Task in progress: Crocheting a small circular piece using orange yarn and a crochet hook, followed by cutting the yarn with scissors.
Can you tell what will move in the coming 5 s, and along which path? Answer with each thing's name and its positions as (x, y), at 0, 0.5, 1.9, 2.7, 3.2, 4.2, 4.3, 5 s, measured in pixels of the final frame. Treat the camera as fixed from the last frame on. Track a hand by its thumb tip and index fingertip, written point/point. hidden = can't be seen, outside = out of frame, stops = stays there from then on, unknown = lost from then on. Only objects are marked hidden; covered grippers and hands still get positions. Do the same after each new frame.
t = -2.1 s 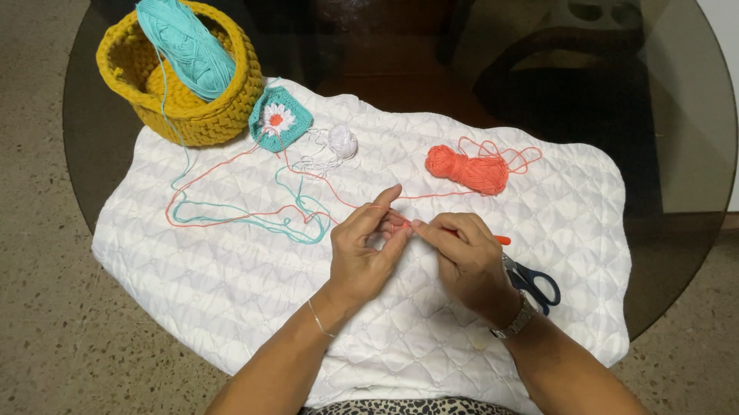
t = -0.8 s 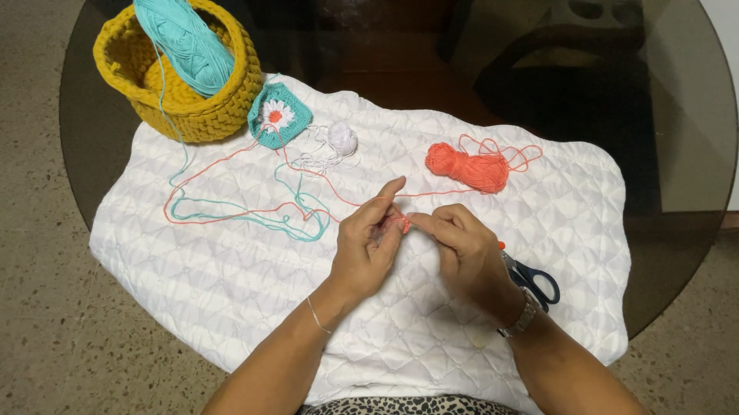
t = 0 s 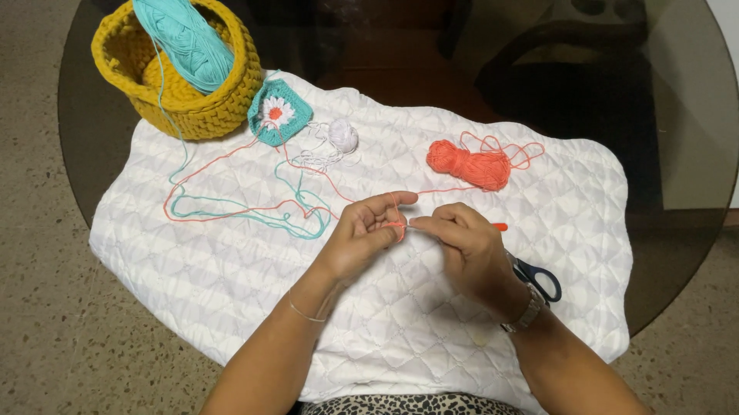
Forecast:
orange-handled crochet hook: (460, 226) (458, 223) (438, 235) (454, 230) (437, 236) (524, 223) stops
dark-handled scissors: (528, 274) (528, 274) (528, 274) (528, 274) (528, 274) (498, 272) (490, 278) (448, 267)
small orange crochet piece: (396, 227) (395, 233) (404, 228) (394, 224) (408, 228) (402, 225) (399, 222) (415, 240)
left hand: (402, 231)/(412, 198) (402, 240)/(414, 205) (415, 231)/(409, 188) (403, 225)/(402, 187) (415, 229)/(419, 221) (406, 225)/(410, 223) (402, 220)/(408, 220) (423, 240)/(426, 236)
right hand: (440, 224)/(412, 223) (441, 221)/(405, 229) (418, 230)/(411, 216) (439, 223)/(415, 217) (424, 236)/(420, 225) (520, 288)/(501, 260) (500, 292)/(482, 252) (458, 292)/(434, 242)

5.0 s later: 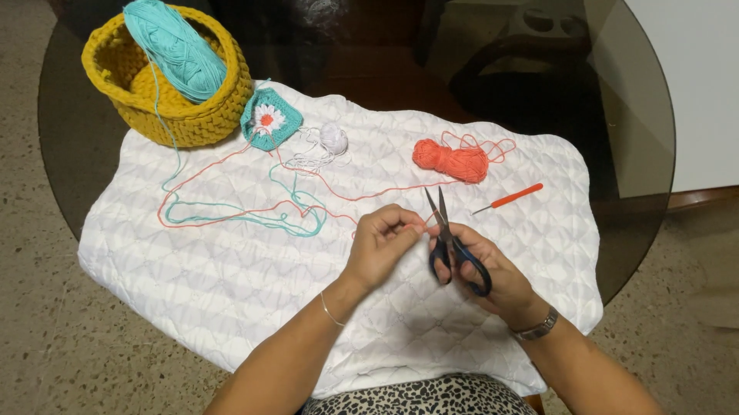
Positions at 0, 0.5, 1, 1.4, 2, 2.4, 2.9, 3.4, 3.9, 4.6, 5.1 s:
dark-handled scissors: (449, 244) (443, 296) stops
small orange crochet piece: (413, 228) (402, 232) (363, 234) (301, 244) (356, 239) (176, 198) hidden hidden hidden (342, 179) (302, 183)
orange yarn skein: (451, 160) (451, 160) (451, 160) (451, 160) (451, 160) (451, 160) (467, 158) (512, 160) stops
small white yarn ball: (334, 139) (334, 139) (334, 139) (334, 139) (334, 139) (334, 139) (334, 139) (334, 139) (325, 143) (471, 115) (449, 124)
loose turquoise yarn strand: (254, 214) (254, 214) (254, 214) (254, 214) (254, 214) (254, 214) (297, 195) (307, 199) (214, 220) (194, 222) (194, 222)
left hand: (421, 227)/(423, 224) (409, 234)/(399, 170) (369, 233)/(371, 234) (297, 246)/(311, 243) (358, 241)/(364, 238) (171, 190)/(181, 187) (301, 185)/(305, 190) (304, 202)/(282, 198) (195, 201)/(166, 189) (369, 183)/(369, 179) (331, 174)/(333, 179)
right hand: (460, 267)/(431, 228) (463, 300)/(451, 297) (383, 227)/(377, 223) (430, 155)/(426, 137) (342, 218)/(339, 214) (501, 130)/(493, 132) (438, 152)/(426, 156) (466, 161)/(465, 150) (326, 163)/(314, 135) (459, 131)/(468, 104) (440, 128)/(442, 114)

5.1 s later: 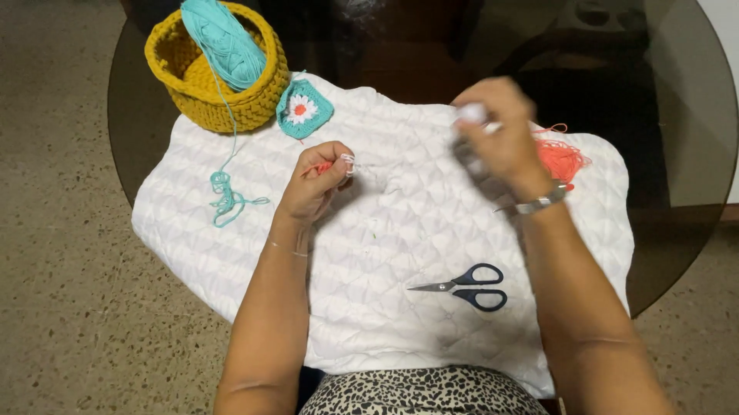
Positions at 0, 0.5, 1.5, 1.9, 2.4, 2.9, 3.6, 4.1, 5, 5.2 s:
orange-handled crochet hook: (554, 193) (554, 193) (554, 193) (520, 188) (484, 183) (476, 181) (476, 182) (466, 194) (480, 191) (479, 190)
small orange crochet piece: (324, 167) (326, 174) (364, 185) (391, 171) (389, 191) (393, 193) (401, 197) (426, 186) (429, 189) (433, 194)
small white yarn ball: (472, 116) (444, 142) stops
left hand: (351, 160)/(354, 166) (363, 162)/(366, 168) (396, 193)/(394, 193) (432, 176)/(433, 171) (425, 191)/(427, 188) (424, 185)/(434, 194) (430, 191)/(436, 197) (415, 184)/(428, 162) (438, 191)/(436, 187) (439, 193)/(436, 196)
right hand: (461, 120)/(463, 106) (380, 197)/(373, 163) (502, 170)/(504, 165) (492, 182)/(495, 183) (440, 175)/(441, 176) (430, 186)/(433, 186) (436, 186)/(439, 175) (425, 188)/(424, 184) (436, 183)/(434, 185) (434, 186)/(434, 189)

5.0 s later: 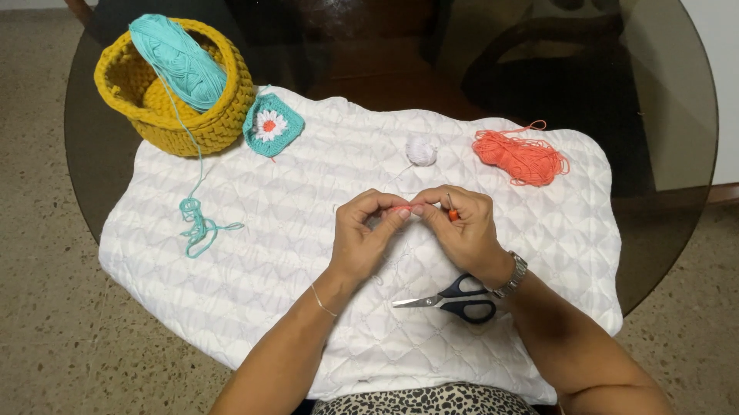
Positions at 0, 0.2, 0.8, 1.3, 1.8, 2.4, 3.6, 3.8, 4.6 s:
orange-handled crochet hook: (454, 216) (454, 213) (449, 196) (442, 194) (451, 206) (445, 220) stops
small orange crochet piece: (404, 209) (409, 214) (344, 183) (336, 177) (405, 217) (403, 208) (395, 200) stops
left hand: (414, 211)/(411, 206) (415, 213)/(412, 216) (343, 173)/(340, 163) (349, 176)/(343, 165) (408, 220)/(406, 214) (409, 213)/(406, 193) (396, 199)/(393, 188) stops
right hand: (411, 202)/(409, 204) (410, 204)/(410, 208) (416, 193)/(415, 191) (417, 197)/(419, 196) (413, 212)/(416, 194) (405, 212)/(420, 192) (419, 209)/(402, 196) stops

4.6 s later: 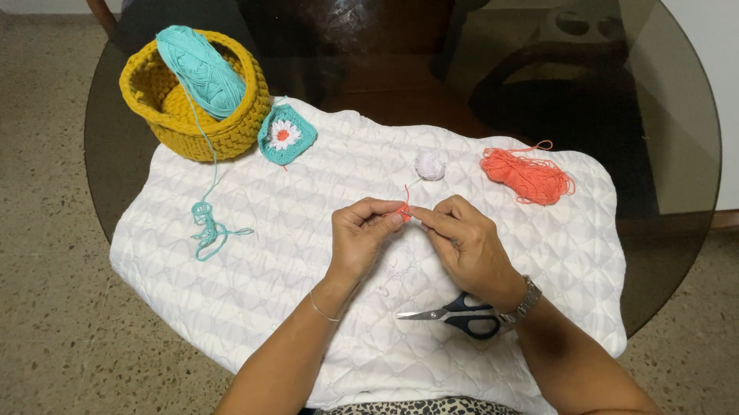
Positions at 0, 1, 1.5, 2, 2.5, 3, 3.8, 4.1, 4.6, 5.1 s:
orange-handled crochet hook: (450, 233) (448, 223) (456, 223) (448, 236) (440, 234) (443, 234) (443, 239) (444, 224) (441, 241) (433, 235)
small orange crochet piece: (403, 213) (411, 217) (420, 223) (412, 228) (411, 231) (411, 228) (415, 235) (424, 220) (412, 232) (412, 227)
left hand: (407, 214)/(402, 201) (392, 209)/(391, 192) (388, 205)/(396, 199) (409, 221)/(409, 205) (401, 219)/(404, 198) (387, 210)/(400, 209) (381, 209)/(381, 192) (390, 216)/(397, 195) (399, 220)/(404, 201) (409, 222)/(419, 222)

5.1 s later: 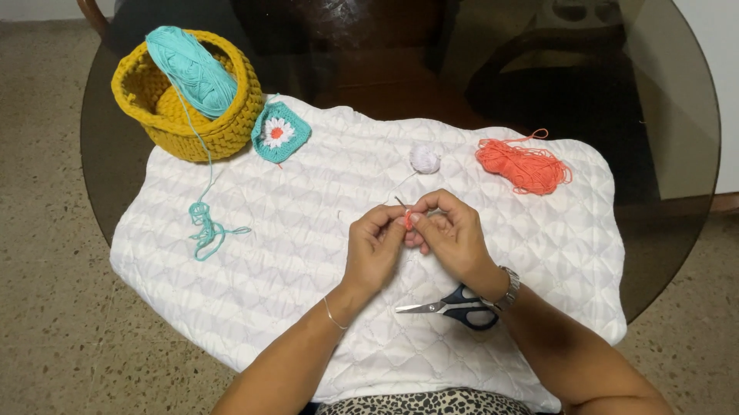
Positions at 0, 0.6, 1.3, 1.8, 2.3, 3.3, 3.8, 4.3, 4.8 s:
small orange crochet piece: (409, 220) (402, 218) (396, 211) (398, 215) stops
left hand: (405, 215)/(416, 215) (396, 208)/(406, 220) (396, 208)/(404, 209) (392, 209)/(403, 207) (390, 207)/(401, 218) (391, 209)/(398, 213) (392, 207)/(400, 209) (395, 208)/(403, 211) (395, 209)/(406, 214)
right hand: (412, 216)/(410, 212) (418, 223)/(410, 214) (426, 216)/(403, 210) (429, 218)/(404, 208) (437, 222)/(403, 215) (424, 223)/(404, 210) stops

